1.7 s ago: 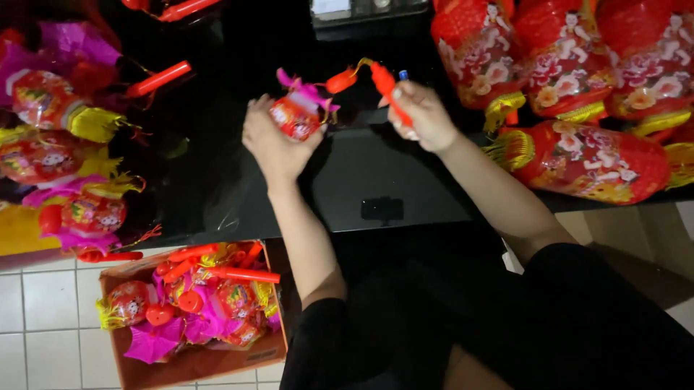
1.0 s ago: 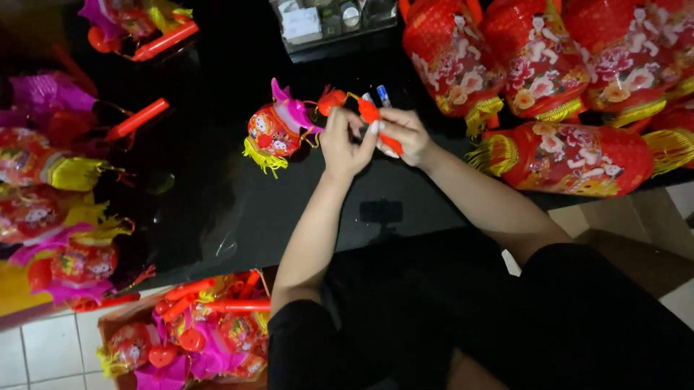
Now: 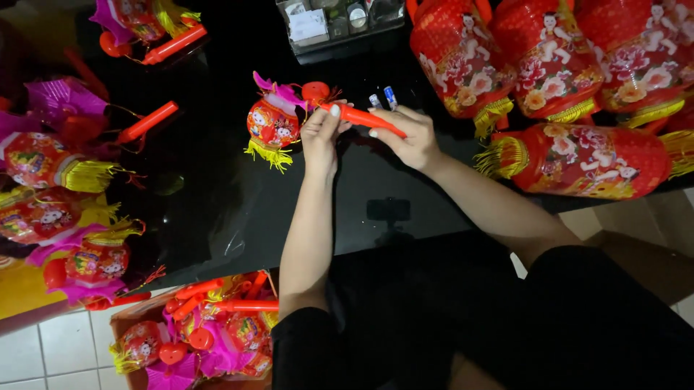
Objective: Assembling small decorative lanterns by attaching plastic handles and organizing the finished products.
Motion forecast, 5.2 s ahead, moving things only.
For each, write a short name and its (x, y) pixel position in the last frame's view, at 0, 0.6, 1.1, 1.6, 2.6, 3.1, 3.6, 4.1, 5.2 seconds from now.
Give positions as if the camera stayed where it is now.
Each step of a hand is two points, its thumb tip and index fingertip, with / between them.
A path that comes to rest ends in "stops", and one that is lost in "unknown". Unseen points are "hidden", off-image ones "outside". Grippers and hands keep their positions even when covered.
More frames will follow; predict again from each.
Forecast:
red plastic tube handle: (370, 120) (367, 119) (366, 111) (364, 113) (365, 114) (367, 117) (350, 114) (354, 128) (362, 137)
blue and white battery: (375, 102) (375, 102) (375, 102) (375, 102) (375, 102) (375, 102) (375, 102) (373, 108) (396, 103)
left hand: (337, 108)/(342, 100) (328, 112)/(333, 100) (328, 108)/(331, 98) (325, 105)/(329, 98) (324, 105)/(325, 111) (319, 102)/(323, 112) (339, 109)/(330, 111) (352, 111)/(342, 120) (366, 124)/(351, 130)
right hand: (372, 130)/(368, 113) (377, 126)/(374, 117) (379, 119)/(378, 103) (378, 120)/(374, 106) (374, 122)/(379, 93) (375, 121)/(373, 104) (371, 126)/(368, 101) (380, 117)/(378, 102) (397, 103)/(400, 86)

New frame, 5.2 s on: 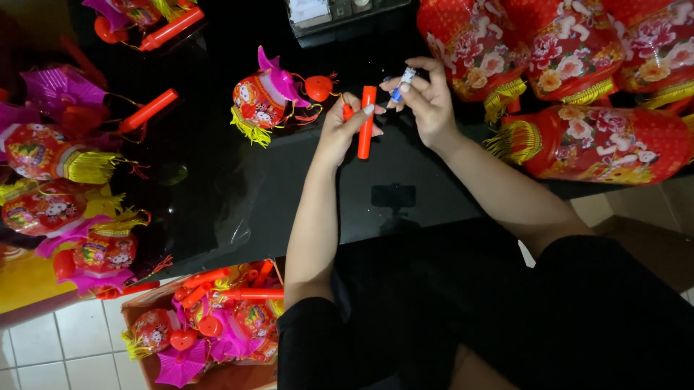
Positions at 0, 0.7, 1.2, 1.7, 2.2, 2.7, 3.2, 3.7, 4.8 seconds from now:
blue and white battery: (402, 86) (401, 87) (404, 86) (402, 87) (388, 84) hidden hidden hidden hidden
left hand: (371, 108)/(355, 115) (383, 121)/(363, 124) (381, 119)/(361, 122) (386, 124)/(362, 123) (382, 119)/(360, 121) (381, 119)/(360, 122) (389, 122)/(363, 124) stops
right hand: (404, 86)/(406, 68) (406, 81)/(411, 71) (411, 79)/(416, 71) (408, 86)/(414, 75) (392, 87)/(385, 70) (389, 98)/(383, 86) (394, 94)/(395, 91) (406, 82)/(403, 71) (390, 104)/(373, 93)

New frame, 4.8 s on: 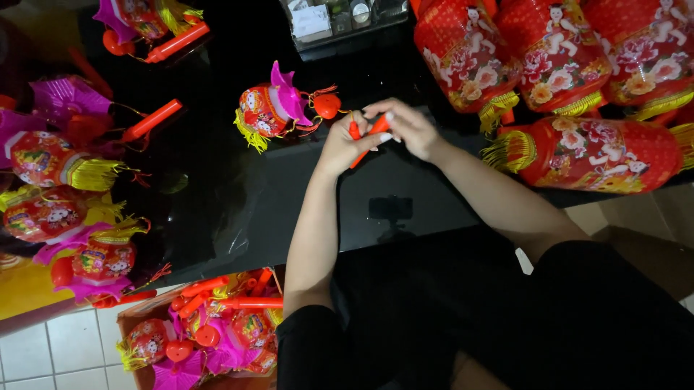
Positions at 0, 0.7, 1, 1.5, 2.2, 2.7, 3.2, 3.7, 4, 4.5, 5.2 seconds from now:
red plastic tube handle: (369, 140) (364, 115) (368, 125) (368, 121) (376, 121) (373, 122) (379, 128) (375, 123) (375, 122) (375, 123) (383, 125)
left hand: (385, 136)/(360, 135) (336, 107)/(331, 105) (330, 106)/(324, 103) (342, 108)/(335, 94) (354, 112)/(349, 97) (354, 110)/(346, 95) (355, 117)/(349, 91) (357, 114)/(351, 90) (360, 112)/(352, 92) (357, 113)/(353, 95) (363, 114)/(357, 96)
right hand: (388, 115)/(371, 105) (372, 132)/(364, 108) (370, 133)/(364, 115) (372, 131)/(367, 112) (375, 131)/(374, 113) (375, 131)/(372, 117) (382, 121)/(372, 132) (378, 126)/(373, 120) (379, 122)/(373, 111) (378, 123)/(371, 118) (379, 118)/(372, 112)

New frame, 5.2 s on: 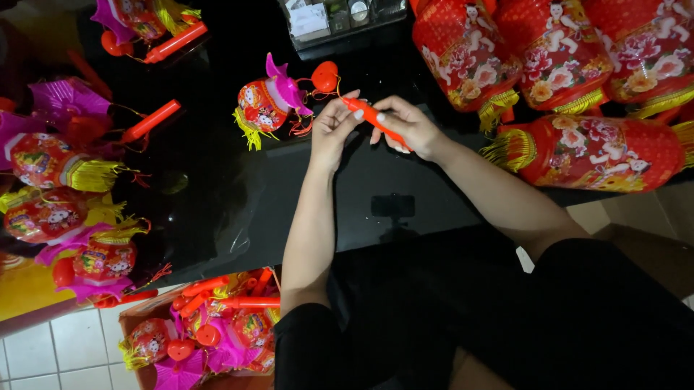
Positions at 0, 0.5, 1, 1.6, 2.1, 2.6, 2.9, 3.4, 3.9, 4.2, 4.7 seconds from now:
red plastic tube handle: (383, 125) (378, 124) (379, 127) (380, 132) (382, 134) (380, 133) (380, 133) (376, 131) (379, 129) (383, 140) (386, 139)
left hand: (362, 113)/(356, 95) (362, 112)/(360, 106) (365, 116)/(365, 107) (364, 118)/(361, 104) (365, 121)/(363, 104) (365, 119)/(360, 103) (363, 117)/(359, 96) (365, 122)/(361, 99) (369, 123)/(361, 113) (371, 126)/(368, 104) (371, 120)/(363, 109)
right hand: (378, 117)/(371, 111) (374, 132)/(372, 120) (374, 138)/(373, 120) (377, 134)/(376, 125) (377, 133)/(374, 125) (372, 136)/(374, 121) (376, 125)/(370, 116) (376, 129)/(371, 123) (372, 137)/(370, 127) (377, 130)/(367, 129) (377, 119)/(367, 128)

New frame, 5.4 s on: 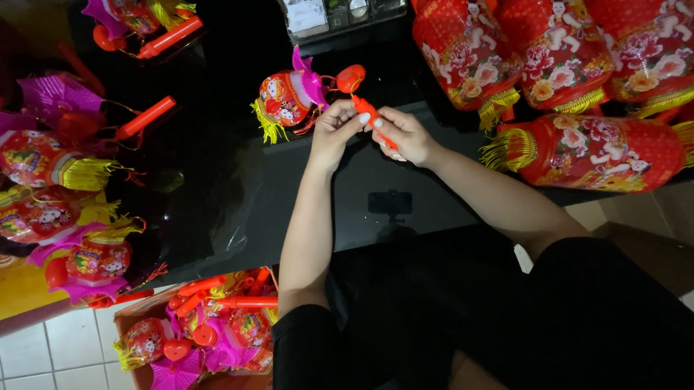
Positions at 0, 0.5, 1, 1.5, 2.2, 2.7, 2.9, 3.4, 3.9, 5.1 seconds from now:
small red lantern with magenta top and yellow tassel: (287, 97) (287, 97) (287, 97) (287, 97) (312, 97) (339, 107) (346, 111) (365, 123) (365, 124) (348, 124)
red plastic tube handle: (381, 130) (381, 131) (384, 132) (392, 120) (393, 115) (399, 109) (403, 107) (407, 107) (404, 112) (410, 101)
left hand: (370, 116)/(366, 107) (371, 118)/(369, 105) (368, 117)/(368, 106) (378, 123)/(373, 107) (329, 123)/(285, 84) (350, 107)/(319, 83) (330, 109)/(332, 94) (353, 134)/(355, 100) (361, 138)/(353, 98) (350, 126)/(333, 104)
right hand: (376, 120)/(370, 128) (375, 123)/(371, 130) (373, 126)/(373, 128) (381, 112)/(376, 106) (388, 102)/(375, 92) (388, 102)/(380, 93) (393, 97)/(384, 94) (413, 82)/(394, 95) (406, 95)/(390, 97) (407, 98)/(399, 87)

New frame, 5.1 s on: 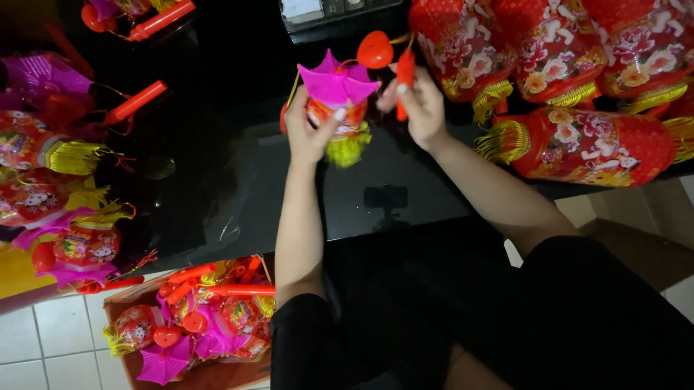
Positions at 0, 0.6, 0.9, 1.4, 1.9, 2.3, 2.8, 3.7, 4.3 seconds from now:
small red lantern with magenta top and yellow tassel: (337, 106) (296, 109) (320, 104) (294, 80) stops
red plastic tube handle: (403, 89) (387, 105) (387, 106) (379, 120) (375, 116) (368, 100) (364, 93) (360, 107) (365, 133)
blue and white battery: hidden hidden hidden hidden hidden hidden hidden (322, 98) (338, 118)
left hand: (342, 112)/(326, 89) (268, 97)/(261, 93) (389, 134)/(374, 145) (369, 104)/(371, 97) (355, 101)/(353, 82) (334, 95)/(332, 83) (326, 90)/(329, 82) (311, 91)/(318, 89) (332, 94)/(346, 99)
right hand: (400, 86)/(392, 74) (381, 92)/(371, 80) (388, 87)/(374, 100) (373, 108)/(373, 124) (373, 104)/(363, 112) (369, 108)/(367, 92) (379, 101)/(379, 85) (369, 111)/(368, 116) (361, 134)/(359, 114)

